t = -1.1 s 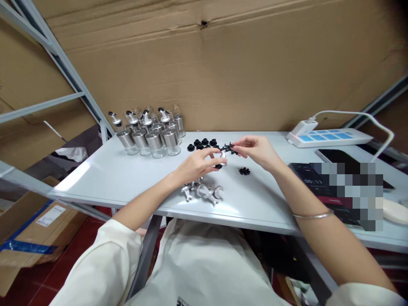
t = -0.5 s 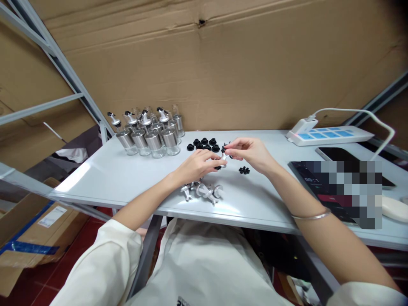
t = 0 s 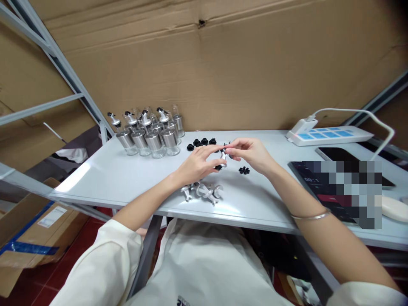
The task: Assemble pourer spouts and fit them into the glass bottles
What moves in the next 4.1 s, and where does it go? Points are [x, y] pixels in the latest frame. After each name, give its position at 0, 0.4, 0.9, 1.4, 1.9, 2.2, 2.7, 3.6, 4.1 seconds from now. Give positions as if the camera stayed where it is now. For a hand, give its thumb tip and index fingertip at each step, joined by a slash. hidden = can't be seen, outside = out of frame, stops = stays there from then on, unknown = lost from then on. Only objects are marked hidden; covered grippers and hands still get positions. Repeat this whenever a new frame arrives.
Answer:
white pourer spout with black stopper: [221, 161] [220, 159] [215, 154] [215, 155] [216, 154] [215, 152] [221, 151] [217, 156] [217, 153]
small black spout lever cap: [224, 150] [223, 148] [217, 143] [216, 144] [216, 144] [216, 141] [219, 140] [215, 144] [214, 142]
left hand: [217, 167]/[224, 163] [216, 168]/[223, 160] [214, 164]/[218, 153] [215, 166]/[218, 153] [216, 164]/[218, 152] [216, 163]/[218, 149] [213, 158]/[217, 147] [212, 159]/[212, 158] [211, 159]/[213, 154]
right hand: [224, 151]/[227, 151] [226, 149]/[224, 149] [219, 160]/[215, 142] [220, 159]/[215, 150] [219, 158]/[217, 151] [226, 148]/[220, 144] [225, 147]/[220, 151] [221, 155]/[221, 158] [219, 156]/[222, 155]

